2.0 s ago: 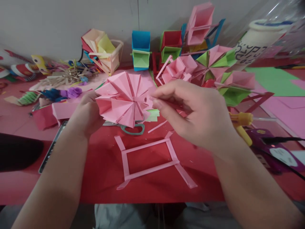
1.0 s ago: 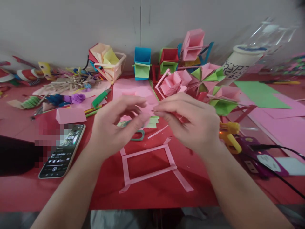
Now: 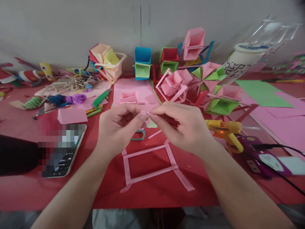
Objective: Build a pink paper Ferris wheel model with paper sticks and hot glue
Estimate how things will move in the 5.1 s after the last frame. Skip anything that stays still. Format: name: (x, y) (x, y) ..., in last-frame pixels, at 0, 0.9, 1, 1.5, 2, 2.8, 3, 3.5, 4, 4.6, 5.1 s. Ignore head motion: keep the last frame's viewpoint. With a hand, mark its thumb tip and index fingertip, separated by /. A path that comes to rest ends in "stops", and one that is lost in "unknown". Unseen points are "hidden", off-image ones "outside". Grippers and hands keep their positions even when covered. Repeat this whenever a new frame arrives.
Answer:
rolled pink paper stick: (148, 113) (146, 114) (145, 114) (145, 115) (147, 113) (149, 113) (143, 106) (144, 107) (139, 104) (138, 108) (139, 108)
left hand: (147, 114)/(147, 115) (148, 116)/(140, 112) (145, 114)/(137, 111) (146, 115)/(144, 118) (140, 110)/(143, 106) (145, 113)/(145, 106) (134, 103)/(132, 101) (140, 107)/(141, 106) (135, 103)/(134, 103) (144, 110)/(144, 105) (142, 110)/(143, 105)
right hand: (154, 118)/(150, 121) (150, 118)/(151, 124) (149, 118)/(151, 124) (151, 119)/(153, 127) (153, 117)/(149, 122) (155, 115)/(149, 119) (156, 115)/(150, 113) (156, 113)/(150, 115) (155, 114)/(151, 112) (153, 115)/(151, 118) (155, 113)/(156, 120)

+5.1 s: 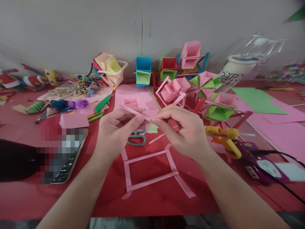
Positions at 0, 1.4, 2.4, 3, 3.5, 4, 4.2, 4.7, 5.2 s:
pink folded paper wheel: (132, 105) (132, 105) (133, 111) (138, 111) (137, 111) (136, 112) stops
rolled pink paper stick: (141, 115) (155, 113) (158, 113) (158, 111) (159, 112) (158, 113) (158, 113) (156, 115) (157, 116)
left hand: (144, 117)/(144, 112) (112, 101)/(120, 108) (123, 108)/(123, 110) (125, 107)/(123, 107) (123, 115)/(122, 107) (127, 114)/(129, 108) (125, 114)/(126, 109) (122, 113)/(124, 109) (125, 117)/(127, 107)
right hand: (157, 120)/(157, 126) (159, 118)/(155, 120) (159, 116)/(156, 117) (161, 114)/(158, 114) (163, 113)/(161, 119) (163, 116)/(159, 120) (163, 117)/(157, 120) (160, 118)/(155, 122) (161, 117)/(158, 123)

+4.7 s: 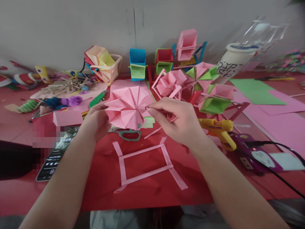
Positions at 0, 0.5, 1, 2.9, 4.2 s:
pink folded paper wheel: (128, 108) (128, 109) (128, 109) (128, 112) (113, 104)

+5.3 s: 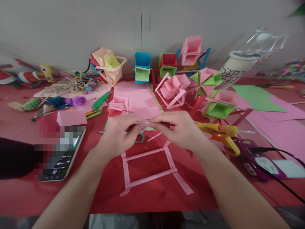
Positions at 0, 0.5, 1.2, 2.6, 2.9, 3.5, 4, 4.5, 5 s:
rolled pink paper stick: (147, 123) (146, 121) (158, 112) (156, 119) (156, 119) (155, 120) (153, 120) (153, 122) (153, 122)
left hand: (146, 124)/(146, 128) (141, 122)/(143, 123) (145, 127)/(146, 129) (150, 131)/(150, 138) (152, 130)/(151, 136) (151, 129)/(152, 132) (150, 127)/(149, 133) (150, 128)/(153, 133) (151, 128)/(153, 131)
right hand: (150, 125)/(147, 128) (154, 122)/(158, 128) (159, 112)/(159, 114) (158, 112)/(161, 122) (158, 112)/(159, 122) (160, 110)/(166, 118) (154, 120)/(155, 117) (159, 118)/(157, 126) (160, 115)/(158, 113)

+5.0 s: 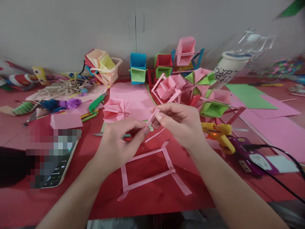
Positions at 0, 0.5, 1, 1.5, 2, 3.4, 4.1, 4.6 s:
rolled pink paper stick: (148, 123) (140, 140) (139, 143) (144, 134) (146, 130) (148, 122) (146, 122) (155, 138)
left hand: (147, 129)/(148, 132) (151, 128)/(148, 143) (153, 129)/(153, 141) (153, 129)/(152, 138) (149, 131)/(153, 136) (146, 127)/(148, 129) (140, 127)/(142, 129) (148, 137)/(151, 142)
right hand: (156, 115)/(153, 113) (155, 120)/(151, 119) (153, 130)/(145, 125) (149, 129)/(147, 131) (150, 130)/(153, 136) (153, 112)/(156, 124) (145, 125)/(147, 131) (162, 138)/(159, 144)

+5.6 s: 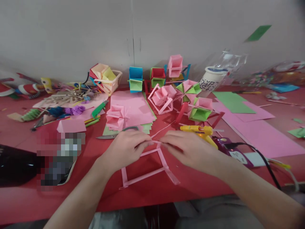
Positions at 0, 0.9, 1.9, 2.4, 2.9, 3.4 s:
pink folded paper wheel: (117, 117) (117, 117) (141, 118) (141, 118) (135, 111) (135, 111)
rolled pink paper stick: (155, 142) (162, 126) (163, 127) (162, 127) stops
green pen: (92, 123) (92, 123) (92, 123) (92, 123) (95, 122) (129, 122)
left hand: (149, 140)/(151, 144) (122, 117)/(106, 98) (139, 122)/(130, 109) (138, 122)/(129, 109) (97, 123)/(97, 120) (126, 122)/(131, 120)
right hand: (166, 145)/(159, 146) (170, 127)/(163, 128) (165, 131)/(159, 125) (166, 130)/(159, 128) (167, 132)/(160, 129) (166, 133)/(156, 128)

